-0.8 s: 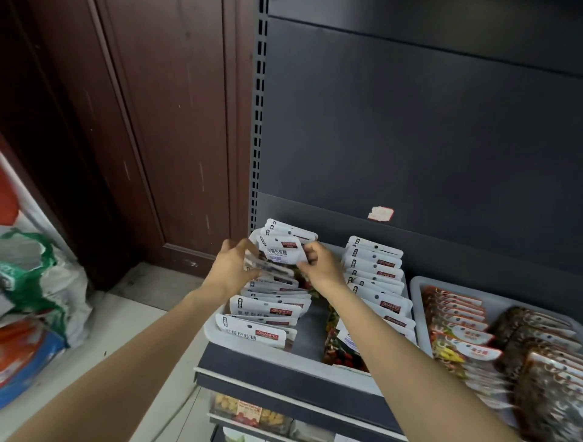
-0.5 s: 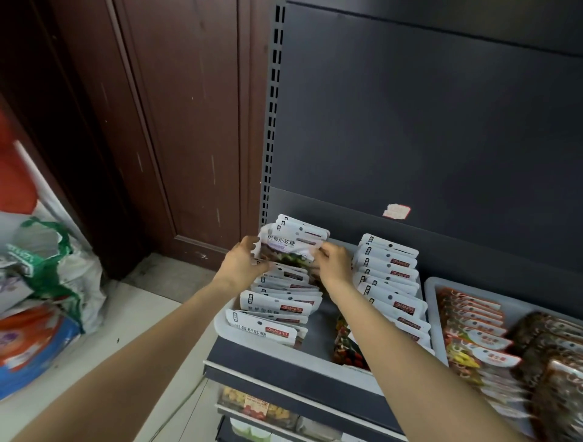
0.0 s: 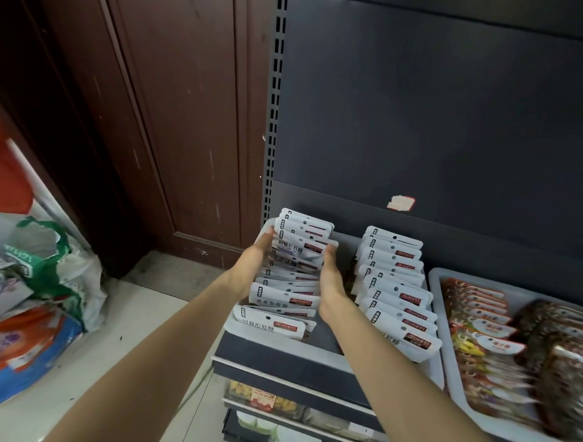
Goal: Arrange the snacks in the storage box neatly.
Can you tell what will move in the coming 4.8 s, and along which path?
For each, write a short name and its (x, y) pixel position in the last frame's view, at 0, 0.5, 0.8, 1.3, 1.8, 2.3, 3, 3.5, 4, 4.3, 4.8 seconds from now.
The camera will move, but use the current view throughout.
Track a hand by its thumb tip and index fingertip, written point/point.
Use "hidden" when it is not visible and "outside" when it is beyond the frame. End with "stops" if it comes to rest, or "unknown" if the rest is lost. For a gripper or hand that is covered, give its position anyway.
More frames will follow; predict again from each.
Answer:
left hand: (275, 225)/(282, 240) (279, 230)/(269, 219) (287, 215)/(271, 206) (283, 202)/(284, 215) (256, 257)/(273, 257) (268, 258)/(261, 238) (279, 237)/(269, 221) (283, 218)/(278, 204) (287, 227)/(288, 207) (307, 235)/(308, 217) (333, 287)/(328, 257)
right hand: (327, 239)/(323, 250) (320, 234)/(328, 230) (323, 228)/(340, 224) (333, 227)/(338, 226) (309, 268)/(313, 267) (308, 272)/(325, 258) (310, 247)/(316, 234) (310, 219)/(324, 209) (302, 233)/(329, 211) (325, 240)/(337, 222) (359, 301)/(370, 272)

